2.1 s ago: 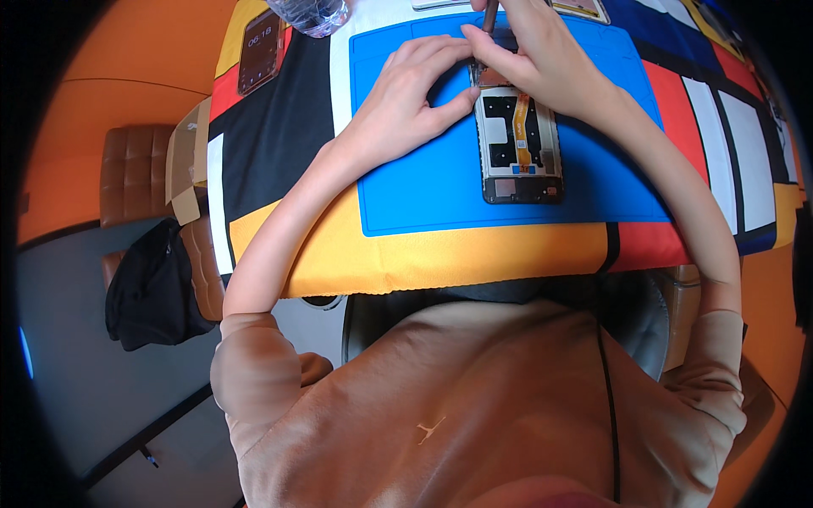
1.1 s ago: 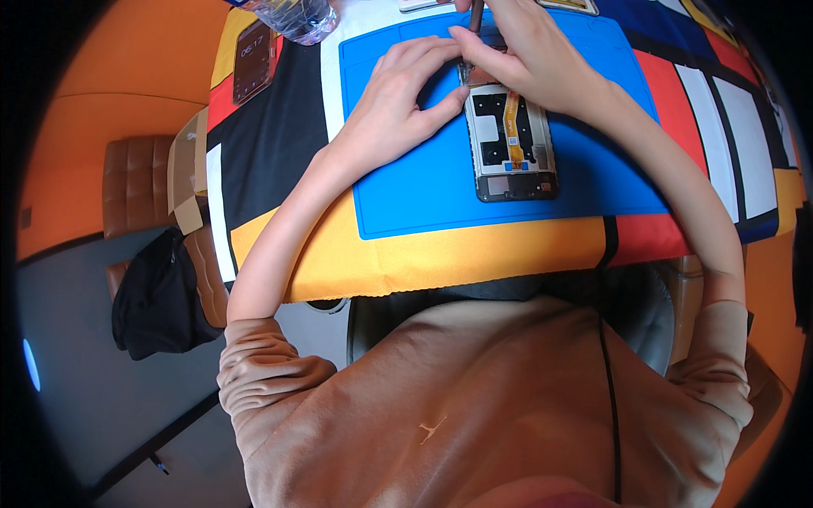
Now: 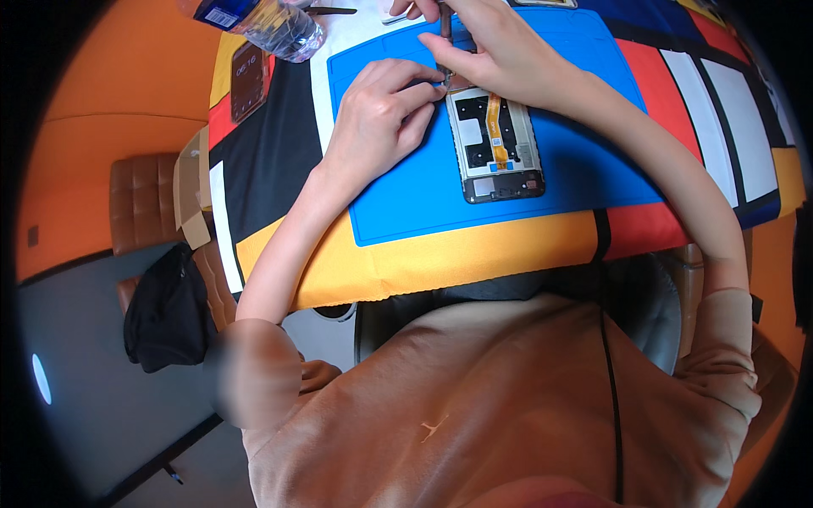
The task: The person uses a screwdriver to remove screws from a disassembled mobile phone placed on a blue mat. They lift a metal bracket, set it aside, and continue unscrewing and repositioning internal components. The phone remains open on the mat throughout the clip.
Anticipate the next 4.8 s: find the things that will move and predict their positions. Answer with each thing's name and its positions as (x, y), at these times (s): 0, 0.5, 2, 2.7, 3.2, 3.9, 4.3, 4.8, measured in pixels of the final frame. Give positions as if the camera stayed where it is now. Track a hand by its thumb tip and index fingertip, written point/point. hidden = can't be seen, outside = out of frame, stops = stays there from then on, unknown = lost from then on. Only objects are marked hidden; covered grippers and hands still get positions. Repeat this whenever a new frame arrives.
metal precision screwdriver: (446, 25) (453, 29) outside (474, 20) (472, 23) (509, 10) (508, 11) (492, 10)
left hand: (428, 103)/(434, 94) (424, 105)/(434, 94) (423, 77)/(427, 55) (436, 84)/(432, 78) (435, 83)/(432, 71) (451, 114)/(459, 67) (451, 112)/(459, 68) unknown
right hand: (434, 43)/(412, 7) (436, 46)/(431, 15) outside (454, 26)/(469, 3) (452, 25)/(466, 1) outside outside (476, 4)/outside

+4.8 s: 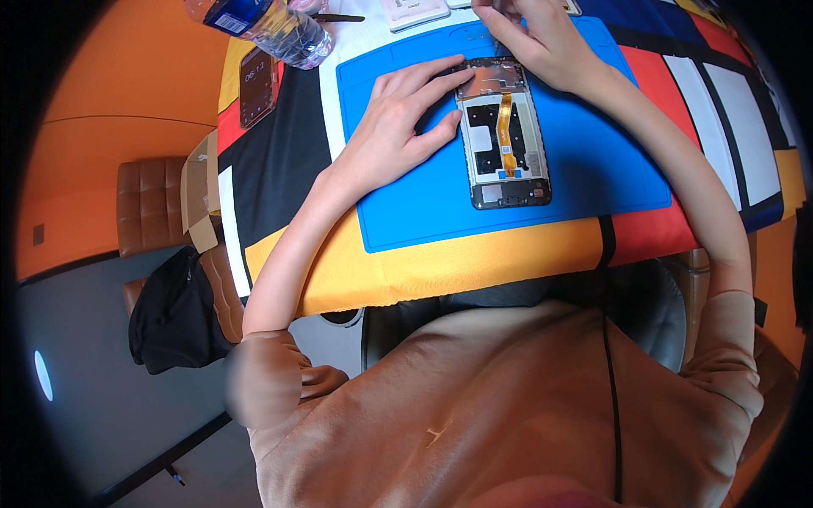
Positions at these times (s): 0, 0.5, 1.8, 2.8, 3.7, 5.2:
metal precision screwdriver: (497, 18) (493, 14) (494, 10) (494, 1) (496, 22) (494, 27)
right hand: (481, 11)/outside (479, 17)/outside (482, 14)/outside (467, 3)/outside (477, 23)/outside (471, 31)/(494, 5)

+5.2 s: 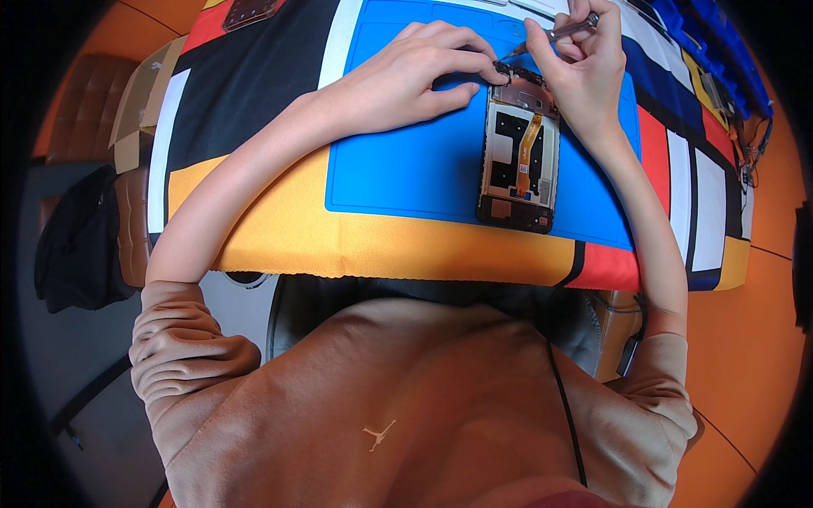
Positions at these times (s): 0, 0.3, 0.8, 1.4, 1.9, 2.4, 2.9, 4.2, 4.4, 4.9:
metal precision screwdriver: (550, 37) (558, 37) (564, 38) (558, 39) (546, 29) (531, 42) (526, 47) (522, 54) (523, 55) (523, 48)
right hand: (525, 29)/(565, 21) (532, 31)/(571, 23) (544, 33)/(576, 21) (538, 34)/(569, 21) (529, 27)/(550, 7) (529, 20)/outside (529, 20)/outside (522, 20)/outside (527, 26)/outside (530, 16)/outside

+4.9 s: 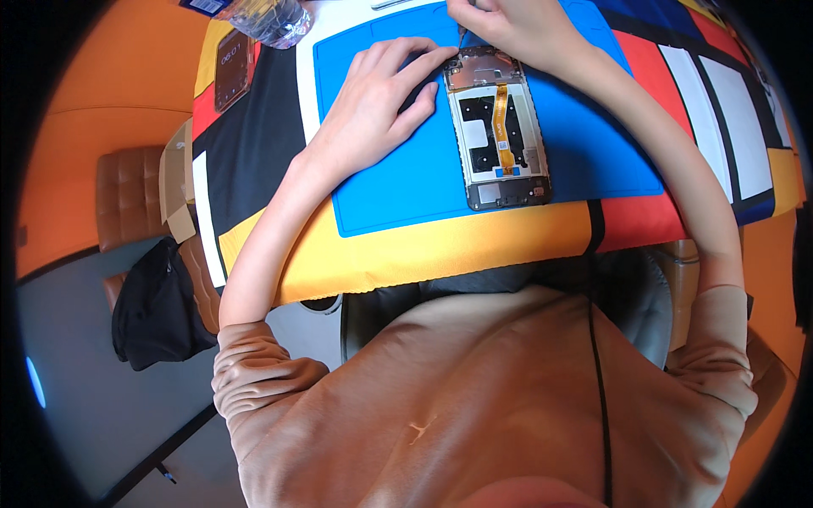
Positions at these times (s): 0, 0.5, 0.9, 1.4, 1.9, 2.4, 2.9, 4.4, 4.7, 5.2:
metal precision screwdriver: (462, 28) outside outside outside (468, 2) (463, 14) (473, 11) stops
left hand: (433, 86)/(449, 52) (432, 88)/(453, 54) (438, 85)/(453, 50) (419, 68)/(429, 50) (424, 66)/(422, 46) (428, 74)/(423, 65) (412, 66)/(423, 43) (415, 73)/(440, 58) (432, 73)/(435, 57) (433, 78)/(432, 66)
right hand: outside outside outside outside outside (441, 7)/outside (452, 5)/outside (445, 13)/outside (448, 8)/outside (443, 14)/outside

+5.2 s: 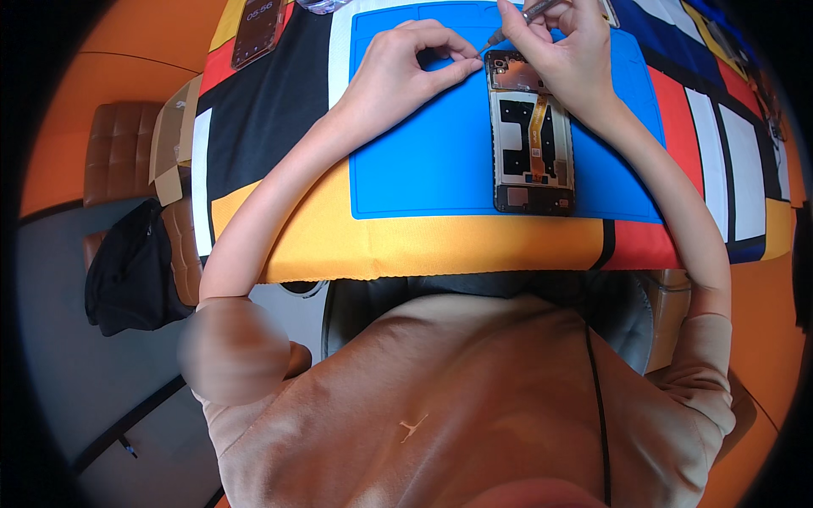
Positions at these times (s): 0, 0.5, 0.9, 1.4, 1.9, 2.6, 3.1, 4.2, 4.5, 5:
metal precision screwdriver: (525, 17) (524, 18) (526, 18) (523, 18) (512, 18) (512, 8) (511, 6) (507, 5) (494, 9) (497, 18)
left hand: (472, 72)/(471, 60) (479, 63)/(475, 50) (469, 80)/(471, 54) (470, 80)/(476, 50) (472, 79)/(478, 55) (477, 77)/(484, 56) (479, 73)/(486, 53) (468, 62)/(479, 49) (468, 59)/(479, 46) (469, 58)/(479, 41)
right hand: (498, 12)/(531, 0) (501, 9)/outside (511, 8)/outside (512, 9)/outside (496, 7)/outside (498, 11)/outside (494, 12)/outside (514, 19)/(510, 7) (508, 24)/(498, 10) (518, 16)/outside

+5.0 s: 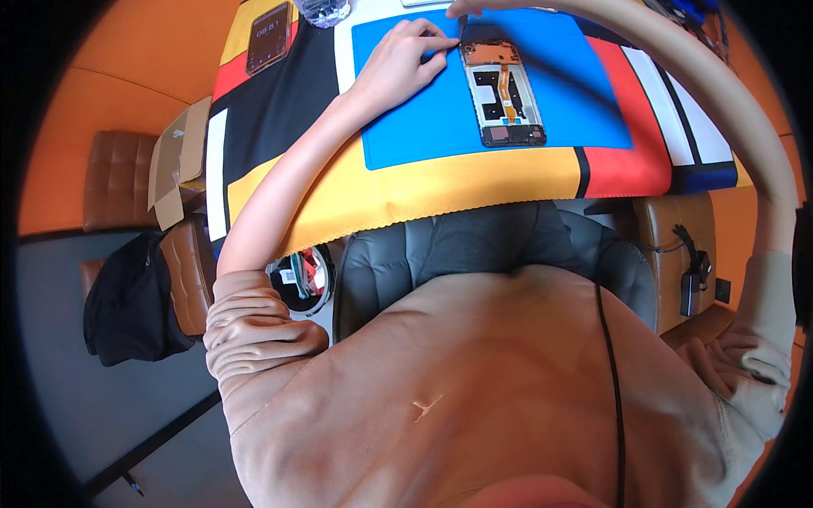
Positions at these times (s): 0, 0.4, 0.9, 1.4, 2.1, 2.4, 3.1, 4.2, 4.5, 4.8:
metal precision screwdriver: (462, 19) (456, 5) (462, 17) (462, 6) (456, 17) (457, 7) (465, 12) (509, 11) (514, 9) (501, 25)
right hand: (478, 15)/outside (457, 18)/(451, 6) (443, 11)/outside (466, 20)/(463, 3) (446, 21)/(456, 8) (447, 20)/(470, 8) (450, 10)/outside outside/(491, 10) outside/(496, 7) (503, 8)/(481, 26)

